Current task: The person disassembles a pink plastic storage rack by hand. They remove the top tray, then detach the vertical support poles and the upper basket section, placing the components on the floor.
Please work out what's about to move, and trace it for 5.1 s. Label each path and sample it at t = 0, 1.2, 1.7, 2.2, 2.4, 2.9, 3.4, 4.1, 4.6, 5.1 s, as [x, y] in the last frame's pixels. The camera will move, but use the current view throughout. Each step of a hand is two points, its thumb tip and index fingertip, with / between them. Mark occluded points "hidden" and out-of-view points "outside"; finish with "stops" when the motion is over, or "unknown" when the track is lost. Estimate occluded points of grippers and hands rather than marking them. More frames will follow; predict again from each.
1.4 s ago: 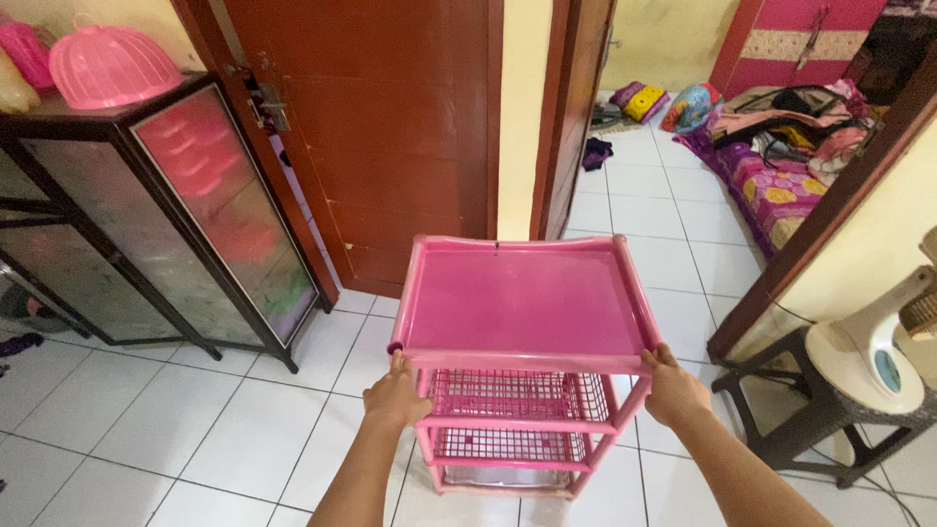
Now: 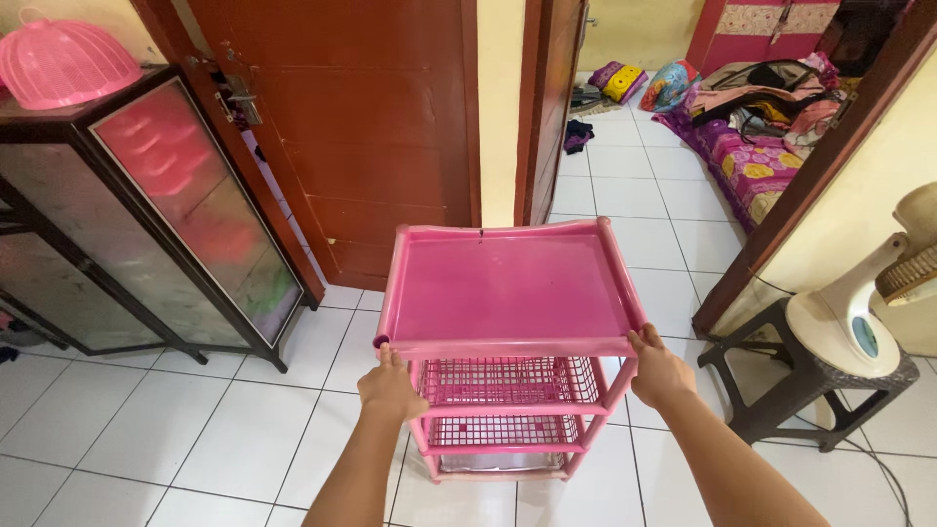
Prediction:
pink plastic tray: [509, 290] [499, 263] [493, 277] [496, 280] [493, 279] [495, 276] [495, 281] [481, 283] [451, 291] [414, 296]
pink rack with mesh baskets: [505, 403] [498, 363] [495, 378] [499, 386] [495, 384] [505, 380] [500, 386] [470, 386] [480, 402] [452, 421]
left hand: [412, 407]/[386, 348] [396, 324]/[374, 292] [398, 335]/[354, 295] [442, 354]/[387, 346] [530, 386]/[515, 382] [617, 362]/[597, 354] [614, 375]/[596, 375] [560, 393]/[544, 387] [487, 412]/[475, 406] [371, 423]/[356, 406]
right hand: [648, 380]/[630, 328] [629, 323]/[617, 301] [612, 363]/[604, 335] [608, 360]/[619, 354] [626, 343]/[615, 348] [616, 337]/[605, 347] [604, 321]/[593, 334] [561, 330]/[560, 333] [567, 318]/[600, 298] [526, 338]/[520, 336]

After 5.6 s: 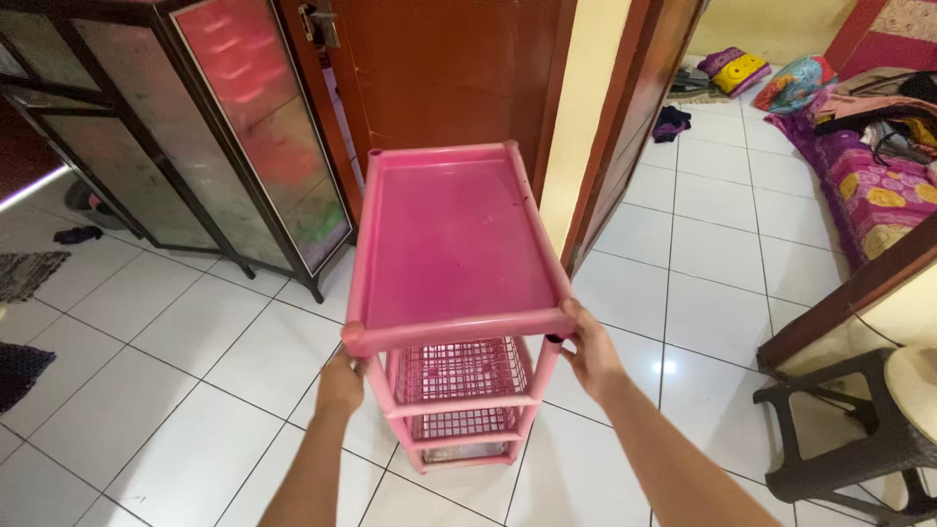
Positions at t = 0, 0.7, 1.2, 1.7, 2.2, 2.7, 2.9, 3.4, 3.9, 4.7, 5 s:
pink plastic tray: [451, 246] [444, 261] [519, 265] [507, 270] [507, 272] [504, 256] [498, 257] [498, 255] [491, 275] [495, 272] [491, 263]
pink rack with mesh baskets: [461, 392] [442, 414] [529, 394] [508, 389] [506, 387] [503, 379] [504, 381] [500, 377] [469, 390] [456, 392] [462, 396]
left hand: [365, 359]/[358, 346] [420, 329]/[409, 333] [421, 289]/[421, 302] [390, 299]/[373, 283] [396, 333]/[372, 325] [410, 271]/[385, 245] [554, 346]/[569, 291] [614, 321]/[629, 314] [588, 376]/[601, 372] [569, 384]/[587, 382] [542, 378]/[558, 367]
right hand: [570, 303]/[556, 304] [531, 340]/[516, 348] [640, 324]/[653, 322] [671, 309]/[700, 273] [673, 300]/[660, 301] [658, 316]/[645, 324] [664, 324]/[649, 327] [699, 328]/[665, 329] [643, 245]/[623, 258] [641, 239]/[654, 230] [650, 236]/[649, 239]

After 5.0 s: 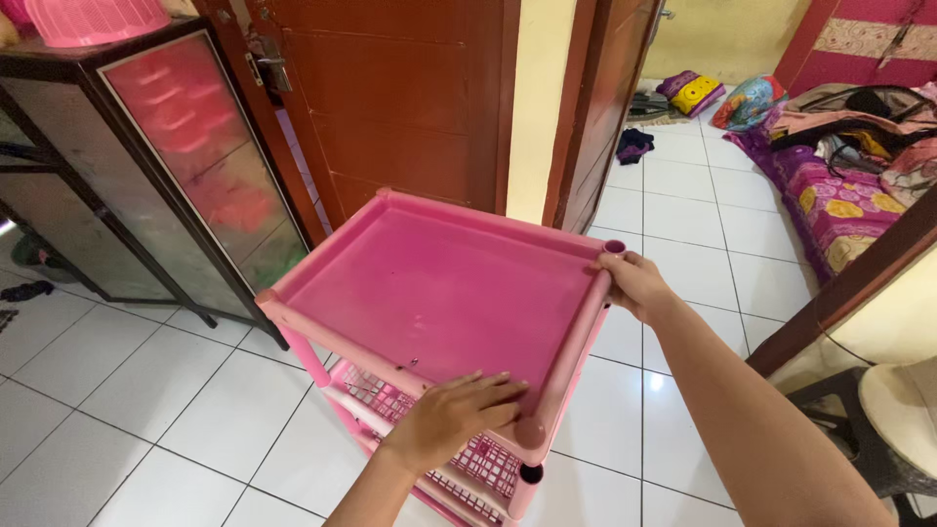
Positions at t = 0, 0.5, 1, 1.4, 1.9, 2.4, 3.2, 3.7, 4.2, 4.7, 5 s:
pink plastic tray: [439, 300] [442, 318] [433, 330] [435, 300] [527, 242] [811, 396] [753, 395] [689, 355] [634, 360] [613, 375] [612, 369]
pink rack with mesh baskets: [425, 439] [426, 450] [414, 438] [455, 393] stops
left hand: [493, 422]/[510, 409] [453, 393]/[452, 376] [322, 322]/[330, 329] [324, 294]/[331, 299] [432, 260]/[437, 262] [719, 359]/[685, 348] [668, 388]/[653, 393] [618, 367]/[612, 378] [584, 379]/[584, 385] [580, 393]/[579, 398] [589, 387]/[582, 392]
right hand: [602, 259]/[603, 261] [603, 297]/[605, 295] [592, 294]/[597, 304] [612, 268]/[597, 286] [694, 353]/[698, 347] outside [887, 475]/[880, 489] [790, 393]/[802, 401] [705, 378]/[715, 382] [676, 402]/[684, 407] [669, 398]/[688, 397]

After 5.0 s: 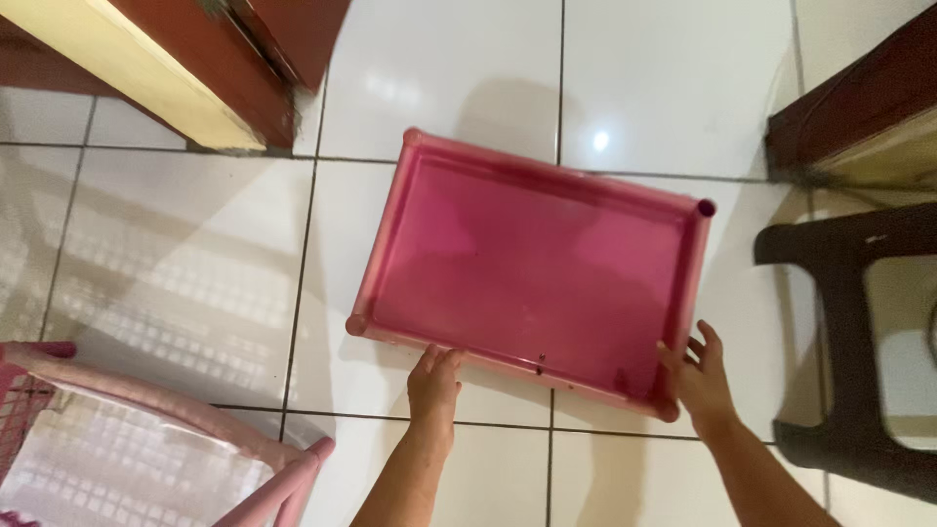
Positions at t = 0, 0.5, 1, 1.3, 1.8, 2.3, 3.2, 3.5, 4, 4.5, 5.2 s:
pink plastic tray: [530, 272] [586, 407] stops
pink rack with mesh baskets: [139, 454] [139, 454] [139, 454] [139, 454] [139, 454] [139, 454] outside outside outside outside outside
left hand: [461, 352]/[452, 345] [475, 430]/[417, 340] unknown
right hand: [661, 341]/[706, 321] [790, 465]/[864, 336] unknown

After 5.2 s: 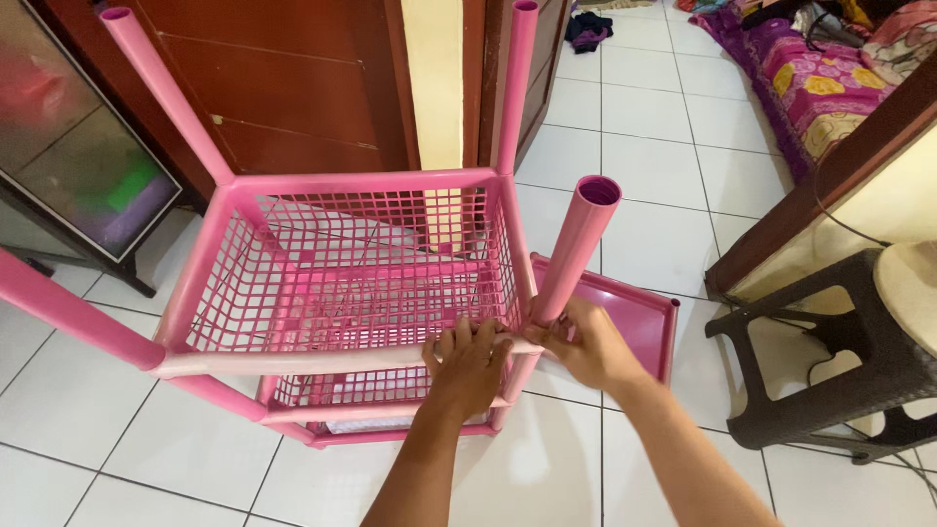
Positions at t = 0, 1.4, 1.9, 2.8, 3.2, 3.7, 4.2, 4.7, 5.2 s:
pink rack with mesh baskets: [359, 285] [361, 314] [361, 314] [361, 314] [361, 314] [361, 314] [445, 242] [466, 235] [470, 238]
pink support pole: [567, 261] [630, 311] [634, 323] [649, 343] stops
pink support pole: [70, 310] [70, 310] [70, 310] [70, 310] [70, 310] [70, 310] [242, 265] [295, 244] [307, 257]
left hand: [506, 344]/[497, 321] [538, 274]/[525, 240] [588, 366]/[592, 340] [571, 382]/[567, 344] [522, 370]/[511, 329] [332, 422]/[306, 415] [259, 375]/[236, 357] [284, 357]/[257, 323] [298, 356]/[279, 331]
right hand: [529, 337]/[530, 320] [638, 359]/[641, 340] [622, 364]/[622, 346] [618, 345]/[635, 312] [577, 278]/[593, 252] [253, 400]/[251, 318] [119, 383]/[165, 321] [155, 305]/[171, 334] [177, 358]/[197, 344]

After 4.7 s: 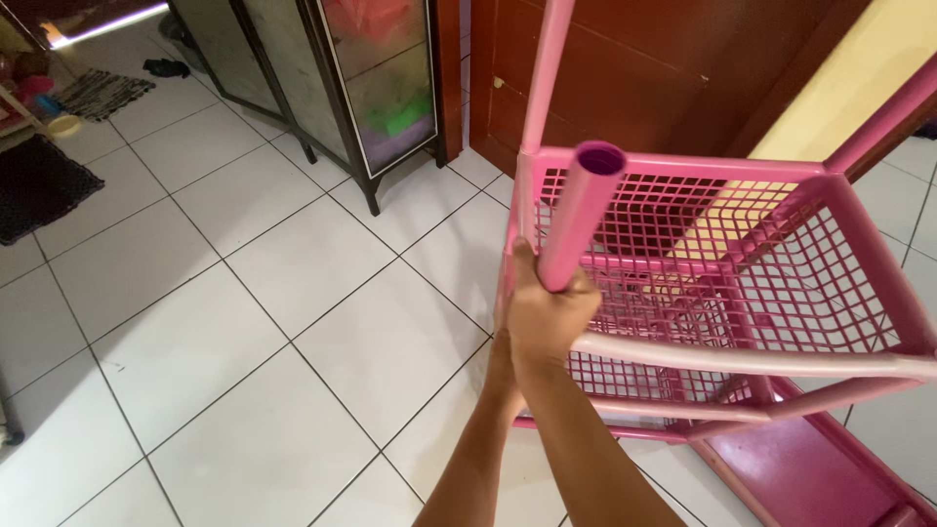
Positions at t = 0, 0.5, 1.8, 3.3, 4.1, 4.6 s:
pink rack with mesh baskets: [703, 285] [703, 291] [708, 283] [501, 323] stops
pink support pole: [574, 227] [573, 239] [560, 238] outside [890, 510] outside
left hand: [553, 332]/[536, 288] [562, 338]/[549, 304] [548, 337]/[520, 279] [873, 471]/[888, 434] [767, 484]/[785, 447] [840, 473]/[876, 438]
right hand: [521, 245]/[520, 276] [515, 298]/[535, 295] [508, 278]/[515, 281] outside [812, 523]/[840, 502] [897, 434]/outside

